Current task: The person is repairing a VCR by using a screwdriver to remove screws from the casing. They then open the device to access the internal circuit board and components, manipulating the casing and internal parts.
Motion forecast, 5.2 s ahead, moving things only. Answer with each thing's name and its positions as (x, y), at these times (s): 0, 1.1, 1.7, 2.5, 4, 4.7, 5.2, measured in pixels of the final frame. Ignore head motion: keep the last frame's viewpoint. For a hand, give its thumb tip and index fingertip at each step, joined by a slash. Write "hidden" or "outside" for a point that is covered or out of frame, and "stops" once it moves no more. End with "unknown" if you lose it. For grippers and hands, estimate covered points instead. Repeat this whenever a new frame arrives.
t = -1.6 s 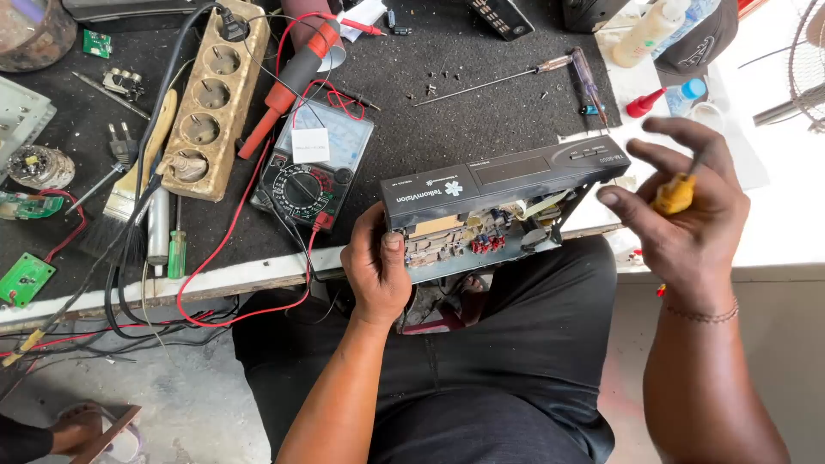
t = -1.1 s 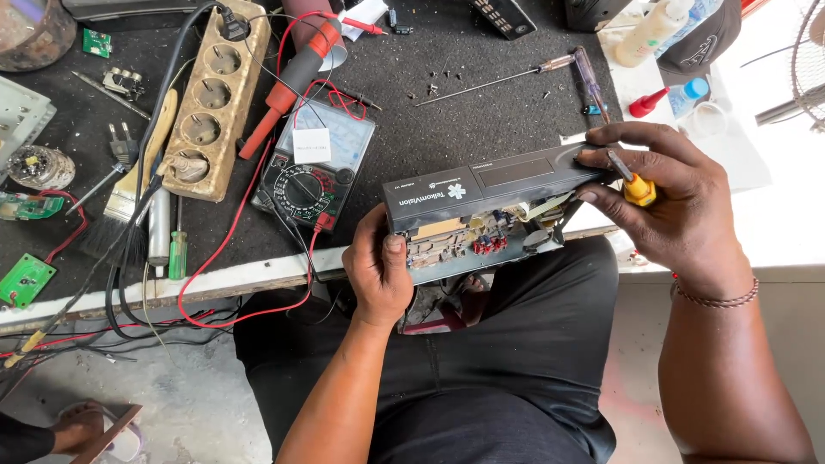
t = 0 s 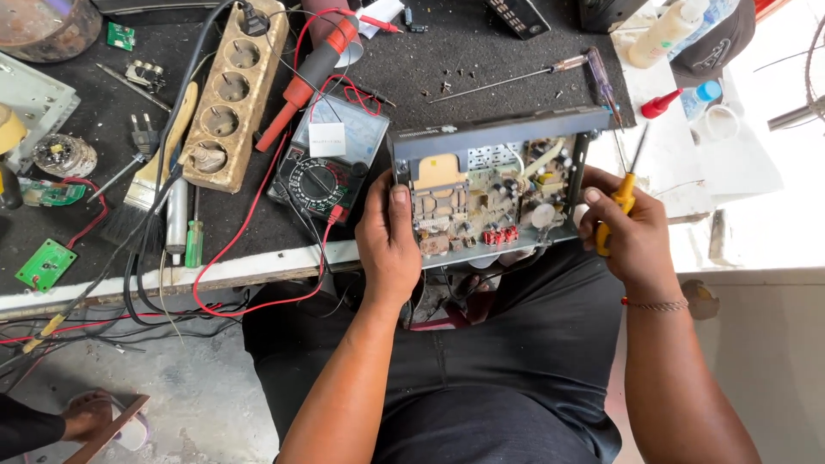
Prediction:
yellow-handled screwdriver: (624, 191) (602, 186) (604, 165) stops
left hand: (397, 194)/(400, 173) (400, 183)/(388, 152) (400, 179)/(395, 153) (412, 187)/(412, 145) (414, 203)/(416, 153) stops
right hand: (589, 193)/(581, 176) (563, 198)/(570, 181) (566, 181)/(569, 177) stops

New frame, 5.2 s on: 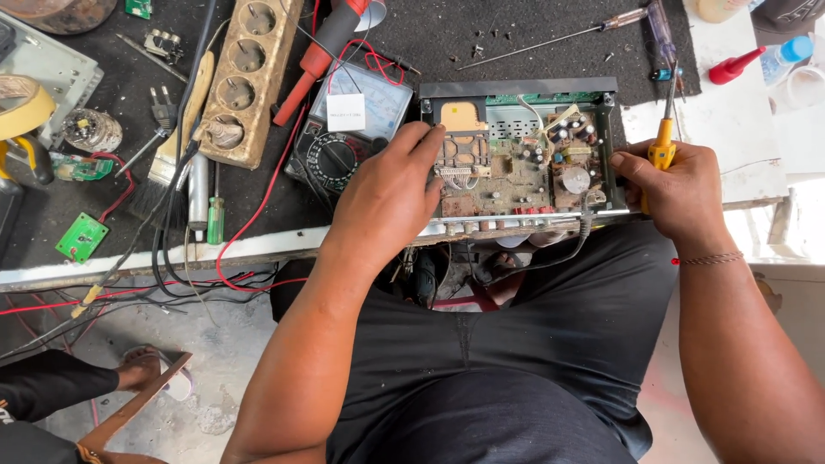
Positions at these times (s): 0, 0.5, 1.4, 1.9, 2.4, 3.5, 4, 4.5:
yellow-handled screwdriver: (664, 139) (663, 139) (692, 120) (811, 86) (730, 40) (688, 45) stops
left hand: (438, 185)/(439, 131) (457, 194)/(426, 137) (451, 192)/(430, 148) stops
right hand: (616, 157)/(617, 161) (615, 156)/(618, 164) (692, 148)/(686, 106) outside outside outside outside outside

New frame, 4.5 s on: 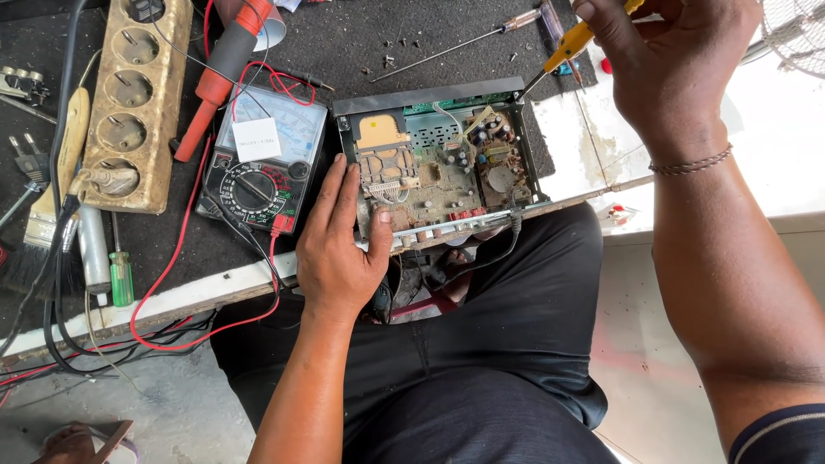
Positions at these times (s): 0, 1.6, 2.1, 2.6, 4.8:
yellow-handled screwdriver: (574, 41) hidden hidden (555, 41) (571, 21)

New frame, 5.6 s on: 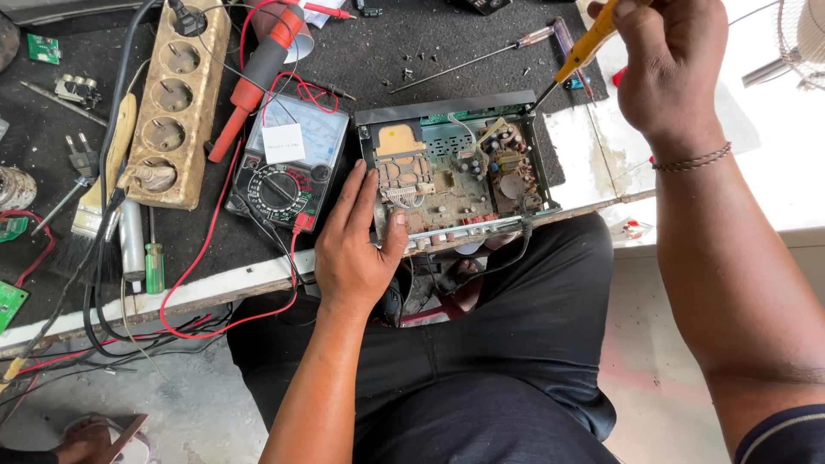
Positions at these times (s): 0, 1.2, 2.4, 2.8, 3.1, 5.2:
yellow-handled screwdriver: (586, 44) (585, 49) (596, 47) (571, 107) (560, 109) hidden
right hand: (617, 3)/outside (610, 16)/outside outside (529, 110)/(552, 117) (527, 111)/(545, 115) unknown

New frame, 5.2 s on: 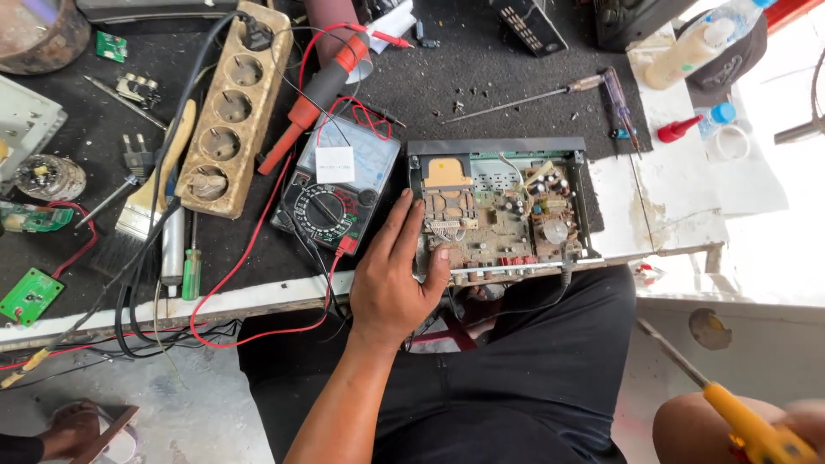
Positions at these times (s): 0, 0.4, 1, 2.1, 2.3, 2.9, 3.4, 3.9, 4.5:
yellow-handled screwdriver: hidden (569, 104) (456, 104) (436, 113) (433, 110) (440, 102) (424, 101) (451, 97) (430, 109)

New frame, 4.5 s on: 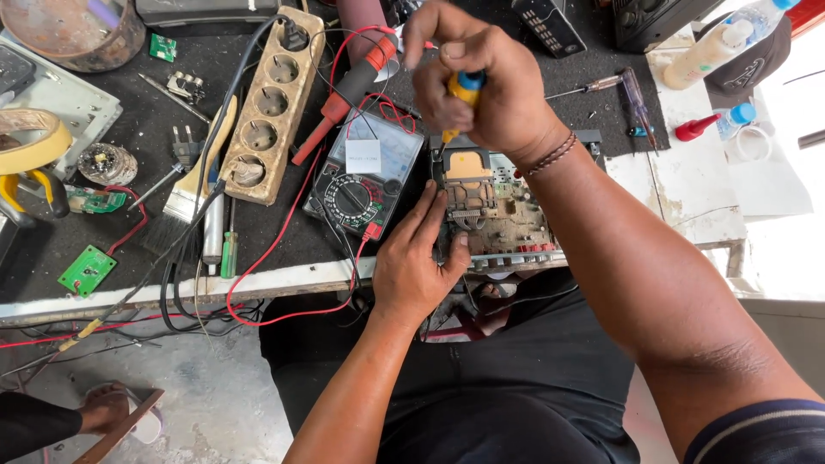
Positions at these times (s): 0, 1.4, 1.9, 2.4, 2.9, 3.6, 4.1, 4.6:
yellow-handled screwdriver: (459, 103) (466, 89) (469, 94) (469, 96) (477, 98) hidden hidden hidden
right hand: (454, 61)/(415, 63) (465, 52)/(457, 35) (471, 73)/(458, 33) (467, 78)/(456, 56) (489, 81)/(470, 41) (439, 160)/(451, 155) (441, 156)/(444, 156) (440, 159)/(444, 156)

